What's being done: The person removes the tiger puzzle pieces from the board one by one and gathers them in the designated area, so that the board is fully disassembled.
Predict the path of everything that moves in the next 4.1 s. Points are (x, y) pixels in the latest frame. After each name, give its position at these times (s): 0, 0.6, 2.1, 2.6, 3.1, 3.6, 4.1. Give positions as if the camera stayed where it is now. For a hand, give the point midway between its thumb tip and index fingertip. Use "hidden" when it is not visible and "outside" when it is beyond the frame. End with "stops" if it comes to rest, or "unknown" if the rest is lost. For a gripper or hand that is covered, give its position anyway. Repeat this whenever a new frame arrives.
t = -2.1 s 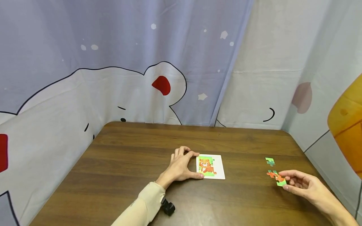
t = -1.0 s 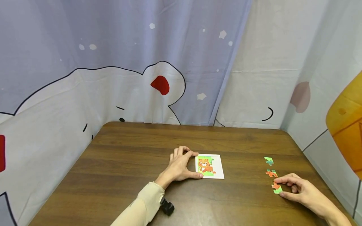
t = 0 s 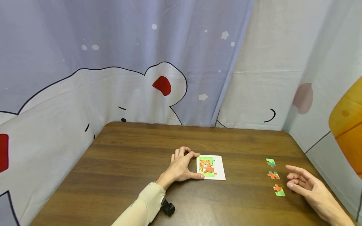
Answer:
right hand: (283, 174) (277, 153) (225, 142) (217, 147) (213, 153) (211, 158) (210, 162)

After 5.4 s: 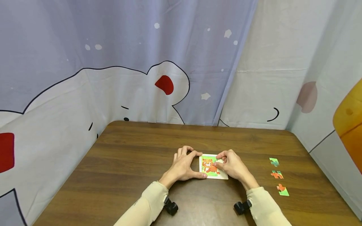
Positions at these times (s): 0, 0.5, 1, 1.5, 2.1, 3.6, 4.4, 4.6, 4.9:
mostly green edge puzzle piece: (213, 159) (213, 159) (212, 158) (212, 157) (211, 158) (256, 141) (254, 152) (252, 153) (253, 154)
right hand: (213, 161) (213, 161) (213, 161) (213, 160) (211, 158) (255, 142) (253, 151) (251, 153) (251, 154)

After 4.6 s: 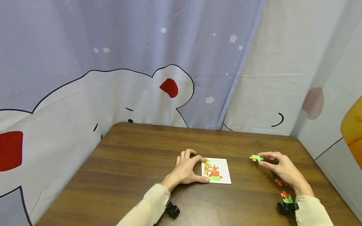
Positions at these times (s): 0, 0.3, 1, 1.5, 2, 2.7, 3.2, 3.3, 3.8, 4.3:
right hand: (255, 158) (255, 160) (255, 160) (258, 152) (259, 144) (244, 141) (222, 154) (219, 155) (216, 162) (213, 167)

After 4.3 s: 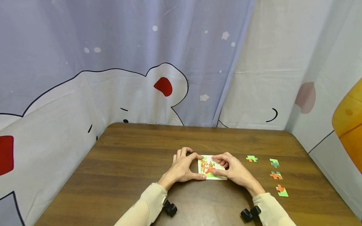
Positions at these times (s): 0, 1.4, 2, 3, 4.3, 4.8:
orange tiger-body puzzle piece: (211, 167) (211, 167) (211, 167) (211, 166) (255, 153) (258, 163)
right hand: (210, 164) (209, 167) (209, 165) (209, 165) (251, 152) (254, 160)

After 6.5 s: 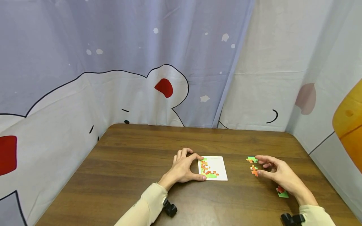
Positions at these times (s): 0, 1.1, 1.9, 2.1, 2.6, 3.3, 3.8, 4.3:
right hand: (253, 162) (230, 153) (215, 162) (213, 165) (212, 172) stops

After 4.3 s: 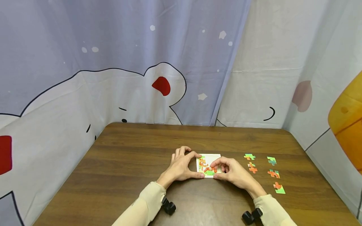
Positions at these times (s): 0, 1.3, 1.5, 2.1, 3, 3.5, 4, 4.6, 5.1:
orange and green edge puzzle piece: (210, 171) (212, 166) (218, 162) (253, 156) (259, 177) (257, 181) stops
right hand: (210, 171) (212, 165) (218, 162) (252, 157) (258, 175) (255, 179) (255, 180) (255, 176) (256, 168)

